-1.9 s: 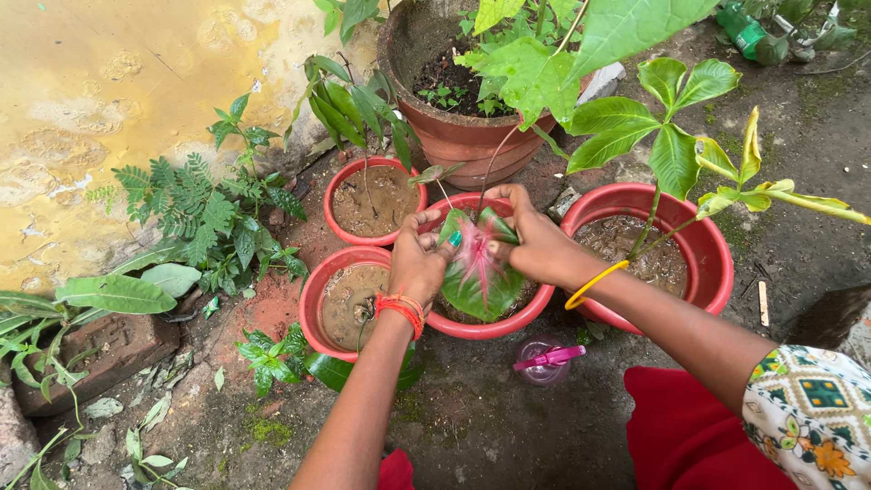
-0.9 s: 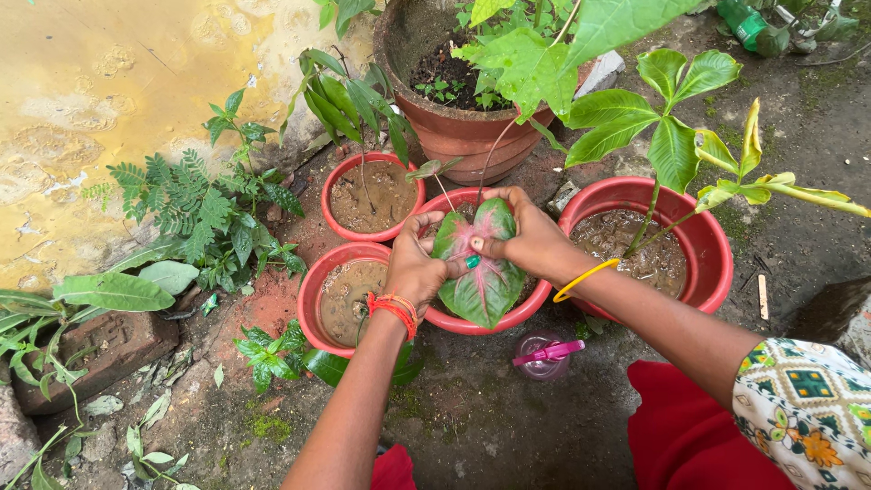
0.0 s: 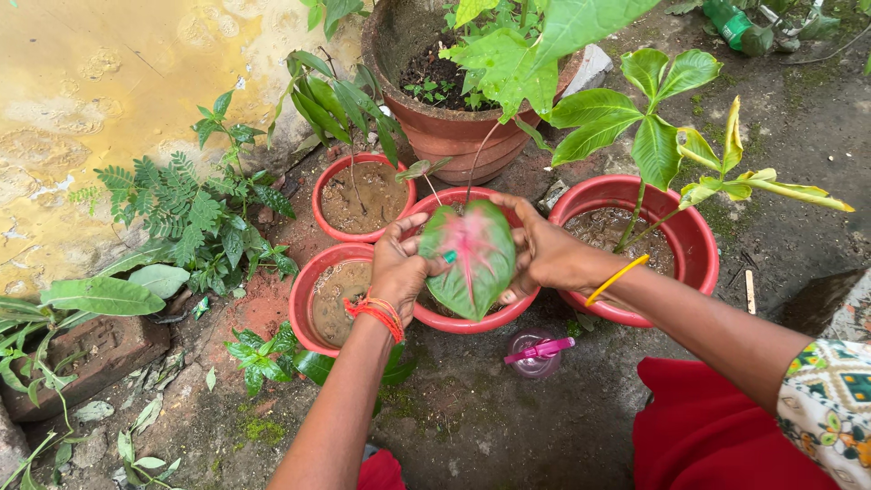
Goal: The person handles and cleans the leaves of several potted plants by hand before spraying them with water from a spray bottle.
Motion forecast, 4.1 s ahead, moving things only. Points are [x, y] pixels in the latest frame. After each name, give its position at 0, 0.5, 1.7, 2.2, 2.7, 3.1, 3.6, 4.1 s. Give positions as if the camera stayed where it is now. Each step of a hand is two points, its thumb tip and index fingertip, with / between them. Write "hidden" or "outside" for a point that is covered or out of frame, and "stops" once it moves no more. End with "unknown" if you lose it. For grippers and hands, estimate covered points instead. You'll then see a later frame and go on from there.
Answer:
large pink and green caladium leaf: [468, 256] [474, 262] [478, 269] [479, 270] [469, 275] [471, 276] [470, 274] [465, 270]
left hand: [443, 264]/[423, 215] [454, 266]/[440, 227] [458, 255]/[462, 239] [451, 231]/[461, 243] [457, 237]/[452, 219] [451, 228]/[452, 227] [445, 218]/[444, 231] [431, 212]/[436, 239]
right hand: [509, 296]/[488, 202] [473, 253]/[491, 204] [477, 245]/[473, 232] [466, 261]/[468, 229] [466, 265]/[472, 246] [466, 261]/[470, 246] [463, 249]/[466, 241] [476, 206]/[465, 233]

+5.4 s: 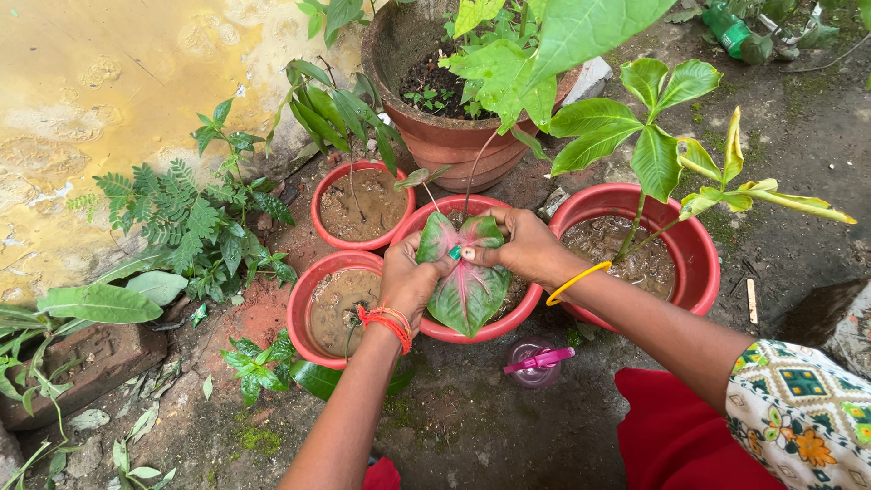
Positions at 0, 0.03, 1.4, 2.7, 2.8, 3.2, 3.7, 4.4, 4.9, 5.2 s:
large pink and green caladium leaf: [464, 274] [464, 273] [463, 255] [459, 238] [457, 235] [453, 233] [448, 234] [458, 256] [462, 278] [463, 283]
left hand: [456, 260]/[453, 239] [455, 259]/[453, 239] [445, 241]/[452, 237] [454, 265]/[448, 231] [453, 260]/[447, 229] [447, 258]/[436, 220] [448, 258]/[444, 234] [414, 245]/[422, 235] [437, 239]/[446, 234] [446, 240]/[451, 239]
right hand: [467, 257]/[467, 237] [468, 255]/[468, 237] [465, 256]/[464, 235] [471, 252]/[487, 220] [468, 249]/[482, 230] [478, 295]/[476, 232] [483, 260]/[489, 221] [483, 247]/[483, 233] [463, 254]/[480, 193] [454, 264]/[459, 206]

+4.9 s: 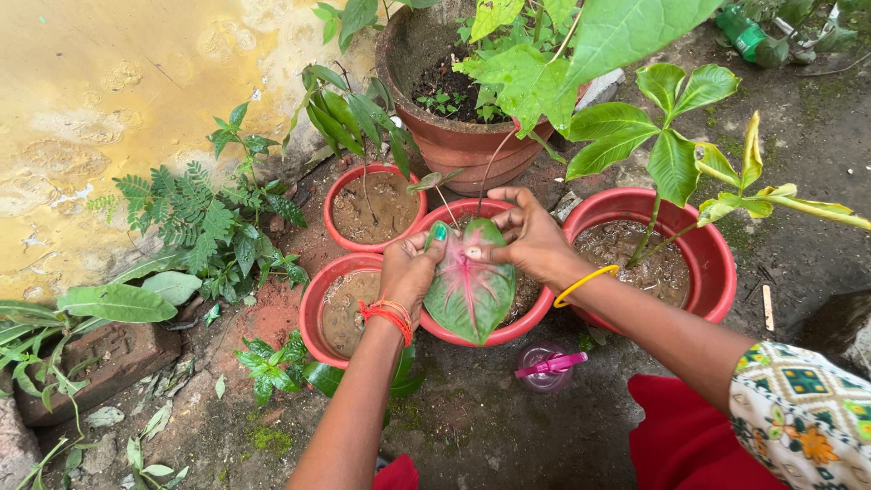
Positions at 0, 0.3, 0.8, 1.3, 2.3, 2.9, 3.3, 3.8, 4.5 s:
pink spray bottle: [546, 367] [546, 367] [546, 367] [546, 367] [556, 368] [555, 342] [506, 360] [421, 368] [354, 387]
large pink and green caladium leaf: [471, 279] [472, 284] [469, 281] [459, 254] [390, 260] stops
left hand: [445, 240]/[454, 235] [454, 241]/[459, 240] [436, 230]/[451, 244] [451, 235]/[441, 193] [534, 350]/[536, 335] [462, 285]/[474, 259] [395, 318]/[407, 287] [331, 333]/[349, 301] [283, 315]/[307, 290]
right hand: [471, 255]/[488, 194] [462, 265]/[468, 207] [484, 223]/[481, 215] [516, 232]/[512, 220] [565, 344]/[553, 323] [537, 328]/[507, 254] [435, 352]/[414, 309] [380, 355]/[381, 330] [327, 345]/[327, 320]

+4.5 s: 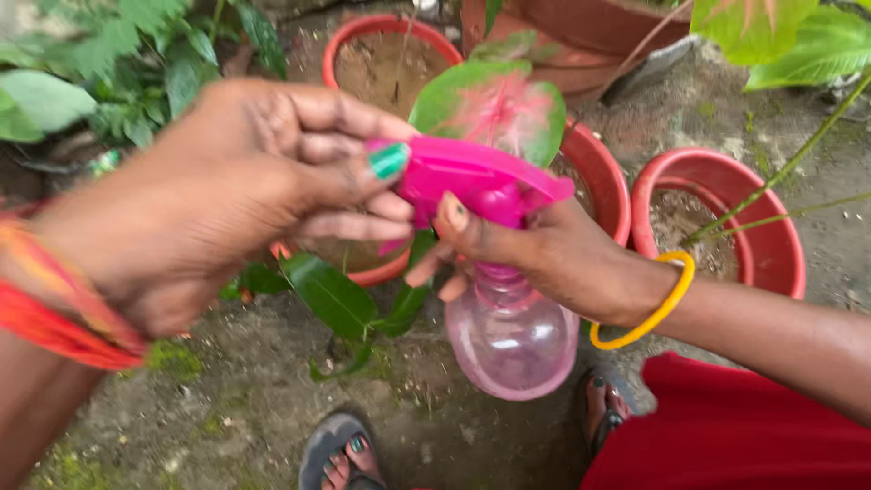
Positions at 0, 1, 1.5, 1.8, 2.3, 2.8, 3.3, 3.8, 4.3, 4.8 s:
pink spray bottle: [501, 272] [569, 309] [575, 311] [589, 310] [567, 299] [555, 291] [551, 290] [558, 277] [556, 279] [545, 279]
sapling with dark green leaves: [361, 310] [361, 310] [398, 318] [376, 289] [375, 267] [383, 261] [381, 260] [382, 269] [386, 264] [402, 260]
left hand: [379, 166]/[407, 146] [325, 298]/[319, 232] [347, 304]/[341, 287] [347, 278]/[332, 272] [350, 249]/[337, 212] [375, 246]/[345, 160] [375, 221]/[336, 155] [370, 238]/[294, 169] [381, 236]/[372, 176] [388, 231]/[373, 171]
right hand: [448, 215]/[418, 197] [490, 275]/[457, 234] [452, 294]/[452, 241] [456, 271]/[456, 238] [453, 300]/[438, 229] [449, 279]/[437, 251] [442, 268]/[441, 242] [439, 254]/[442, 223] [443, 257]/[447, 231] [433, 246]/[424, 218]

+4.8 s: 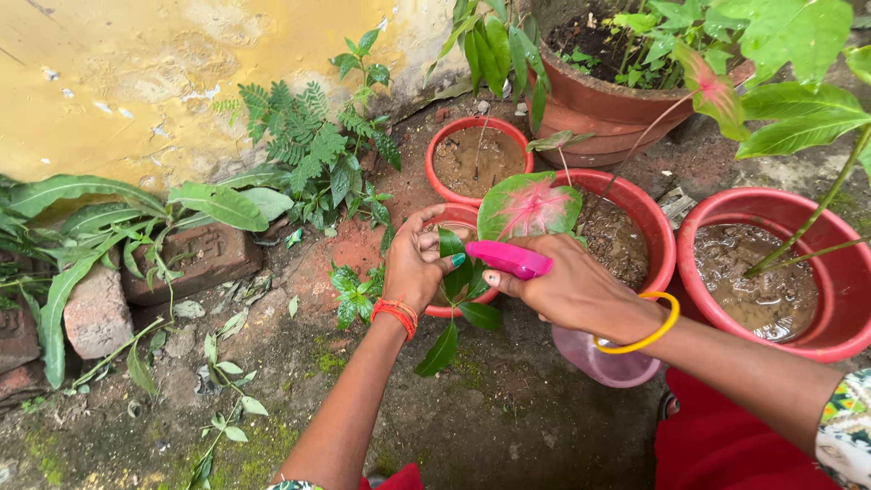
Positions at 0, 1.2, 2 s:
pink spray bottle: [578, 313] [586, 315] [584, 345]
left hand: [456, 262]/[445, 213] [435, 261]/[448, 236] [402, 273]/[372, 233]
right hand: [487, 281]/[483, 257] [523, 281]/[523, 238] [587, 343]/[595, 314]

